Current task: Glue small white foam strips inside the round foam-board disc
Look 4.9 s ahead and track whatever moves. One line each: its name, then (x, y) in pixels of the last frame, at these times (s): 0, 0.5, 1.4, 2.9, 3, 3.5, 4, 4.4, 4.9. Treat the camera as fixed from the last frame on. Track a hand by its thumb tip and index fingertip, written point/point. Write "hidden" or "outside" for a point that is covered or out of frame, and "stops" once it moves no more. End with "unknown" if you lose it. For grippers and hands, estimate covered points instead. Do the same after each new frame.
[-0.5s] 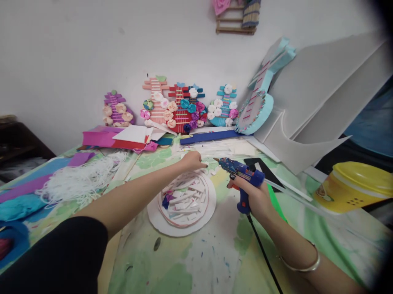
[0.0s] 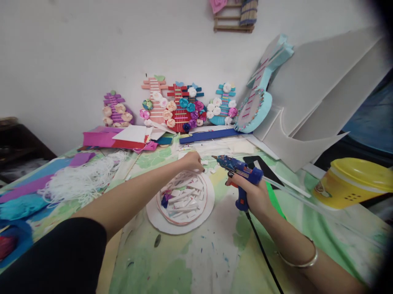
blue hot glue gun: (242, 171) (242, 171) (234, 180) (233, 180) (233, 181) (232, 181) (236, 176) (251, 165) (248, 167)
left hand: (203, 170)/(201, 168) (207, 163)/(206, 161) (200, 172)/(196, 169) (188, 202)/(191, 206) (188, 206)/(191, 206) (191, 216)/(190, 209) (189, 207)/(191, 206) (205, 162)/(208, 161) (209, 162)/(208, 161)
right hand: (230, 174)/(228, 182) (231, 175)/(229, 182) (222, 186)/(228, 199) (221, 185)/(222, 194) (220, 186)/(223, 195) (220, 186)/(221, 195) (225, 183)/(225, 189) (239, 169)/(239, 176) (236, 171)/(235, 179)

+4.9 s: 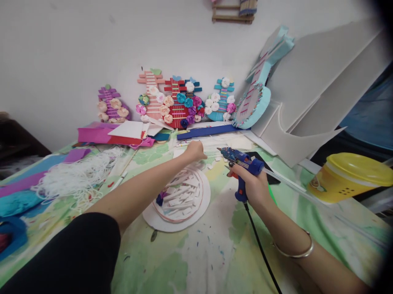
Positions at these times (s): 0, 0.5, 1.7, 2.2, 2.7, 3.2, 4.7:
blue hot glue gun: (244, 162) (235, 168) (229, 173) (229, 173) (228, 174) (228, 174) (250, 158)
small white foam piece: (205, 158) (200, 161) (159, 174) (163, 181) (163, 182) (163, 182) hidden
left hand: (207, 158)/(206, 156) (199, 164)/(200, 160) (156, 176)/(160, 175) (161, 181)/(164, 183) (159, 184)/(164, 185) (159, 182)/(162, 183) (213, 147)/(215, 148)
right hand: (233, 166)/(232, 174) (225, 174)/(225, 186) (219, 180)/(221, 191) (219, 180)/(221, 190) (219, 180)/(220, 190) (219, 180)/(220, 190) (239, 162)/(236, 170)

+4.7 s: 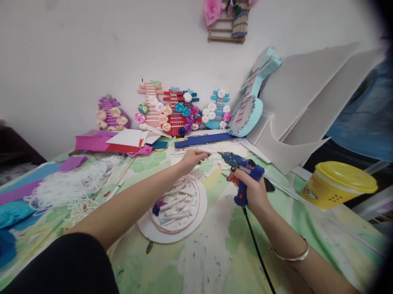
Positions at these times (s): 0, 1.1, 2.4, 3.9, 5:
blue hot glue gun: (244, 167) (212, 200) (218, 189) (246, 171) (219, 188)
small white foam piece: (209, 155) (175, 194) (177, 181) hidden hidden
small white foam piece: hidden hidden hidden (209, 172) (164, 188)
left hand: (209, 155)/(211, 156) (172, 198)/(175, 191) (175, 182)/(180, 182) (207, 175)/(209, 174) (162, 190)/(160, 189)
right hand: (234, 170)/(231, 179) (202, 211)/(207, 217) (207, 196)/(208, 206) (232, 173)/(230, 182) (208, 196)/(210, 202)

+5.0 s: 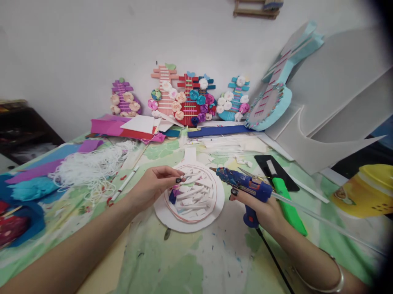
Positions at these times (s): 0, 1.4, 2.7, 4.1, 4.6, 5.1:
blue hot glue gun: (246, 184) (238, 207) (248, 193) hidden (298, 158) (301, 157)
small white foam piece: (184, 177) (192, 192) (193, 186) (195, 181) hidden hidden
left hand: (181, 180)/(179, 178) (190, 194)/(189, 184) (190, 186)/(197, 187) (193, 183)/(198, 184) (238, 164)/(242, 164) (239, 163)/(242, 163)
right hand: (234, 191)/(234, 197) (225, 217)/(232, 226) (233, 201)/(234, 208) unknown

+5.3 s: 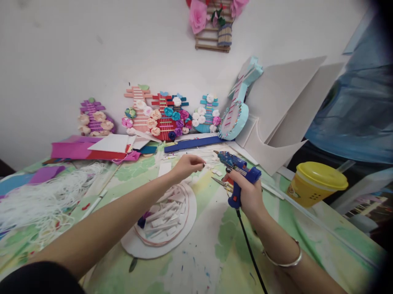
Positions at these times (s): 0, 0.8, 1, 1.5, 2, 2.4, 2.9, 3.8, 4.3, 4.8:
blue hot glue gun: (239, 167) (205, 201) (206, 202) (205, 204) (226, 179) (225, 179) (224, 180) (224, 180) (237, 171) (227, 180)
small white foam piece: (205, 165) (167, 196) (167, 196) (163, 193) (177, 207) hidden hidden hidden hidden hidden
left hand: (203, 167)/(206, 166) (164, 195)/(167, 190) (165, 196)/(167, 192) (160, 192)/(161, 188) (174, 208)/(179, 205) (180, 212)/(187, 213) (179, 223)/(183, 215) (174, 220)/(182, 217) (181, 188)/(185, 188) (190, 172)/(190, 171)
right hand: (229, 171)/(227, 180) (195, 214)/(199, 219) (196, 213)/(201, 217) (196, 215)/(201, 218) (215, 184)/(214, 196) (214, 185)/(214, 197) (213, 186)/(213, 196) (213, 186)/(213, 196) (225, 174)/(223, 184) unknown

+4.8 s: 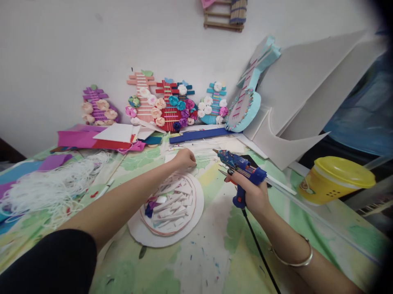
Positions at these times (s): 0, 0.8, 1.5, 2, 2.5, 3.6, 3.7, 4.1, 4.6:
blue hot glue gun: (240, 174) (221, 189) (223, 185) (223, 186) (223, 186) (257, 159) (261, 159) (265, 156) (261, 158)
small white foam piece: (196, 164) (182, 179) (162, 172) (165, 185) (166, 187) hidden hidden hidden hidden
small white foam piece: hidden hidden (224, 166) (224, 166) (224, 166) (224, 166) (224, 166) (228, 166) (208, 169)
left hand: (196, 164)/(196, 163) (180, 181)/(183, 175) (162, 174)/(163, 170) (162, 186)/(165, 185) (162, 190)/(166, 194) (181, 169)/(185, 169) (195, 167)/(200, 166) (228, 167)/(230, 164) (204, 171)/(207, 172)

